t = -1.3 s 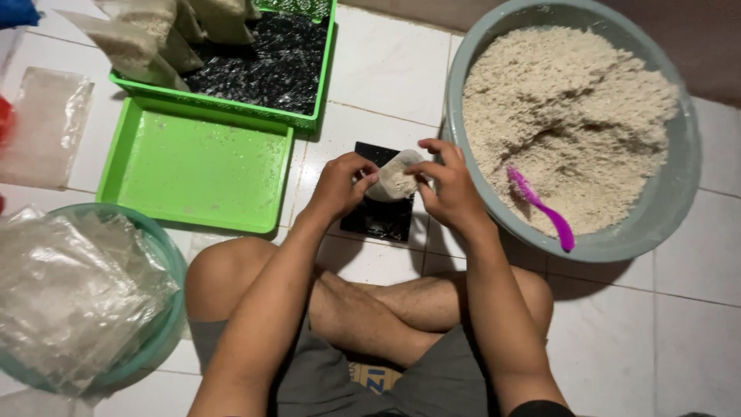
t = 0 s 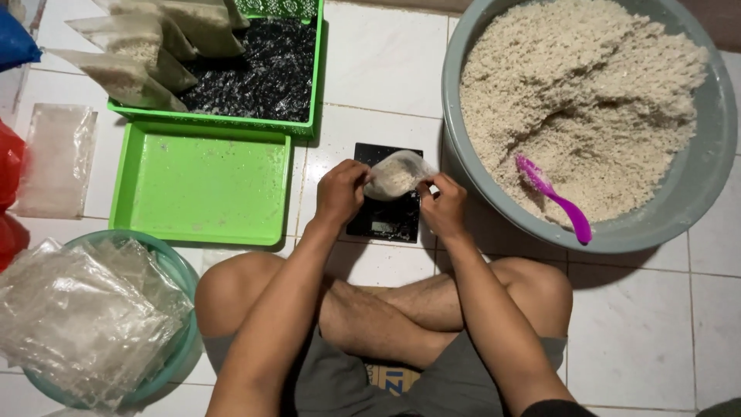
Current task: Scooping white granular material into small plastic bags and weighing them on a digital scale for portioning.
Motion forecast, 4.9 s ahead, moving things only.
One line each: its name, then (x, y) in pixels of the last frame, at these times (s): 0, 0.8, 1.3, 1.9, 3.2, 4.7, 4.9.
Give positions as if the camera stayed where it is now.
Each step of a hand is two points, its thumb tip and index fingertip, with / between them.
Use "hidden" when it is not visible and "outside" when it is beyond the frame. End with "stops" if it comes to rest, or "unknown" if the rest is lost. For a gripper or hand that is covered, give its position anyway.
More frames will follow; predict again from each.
small clear plastic bag of white granules: (397, 175) (396, 174) (396, 172) (393, 173) (389, 177) (382, 178) (392, 170)
left hand: (363, 182)/(367, 176) (362, 182)/(365, 181) (364, 182)/(365, 184) (359, 186)/(363, 184) (370, 180)/(362, 144) stops
right hand: (420, 184)/(420, 184) (419, 182)/(421, 184) (414, 183)/(417, 182) (416, 186)/(417, 187) (424, 164)/(426, 162) (403, 171)/(395, 165) (430, 182)/(411, 151)

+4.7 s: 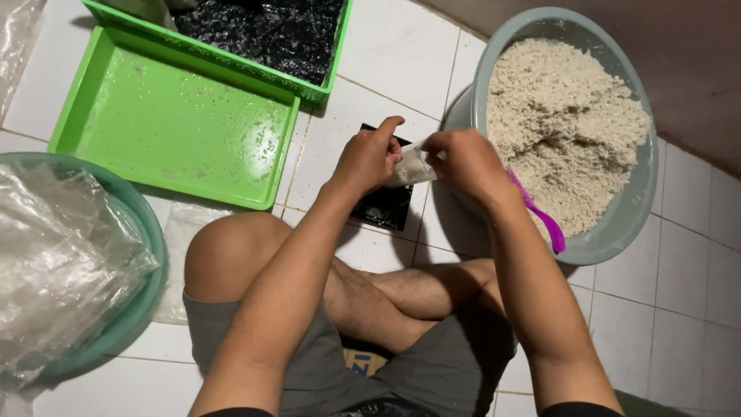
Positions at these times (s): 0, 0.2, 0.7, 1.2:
right hand: (434, 163)/(427, 154) (467, 178)/(454, 146) (456, 170)/(448, 164) (427, 155)/(437, 153)

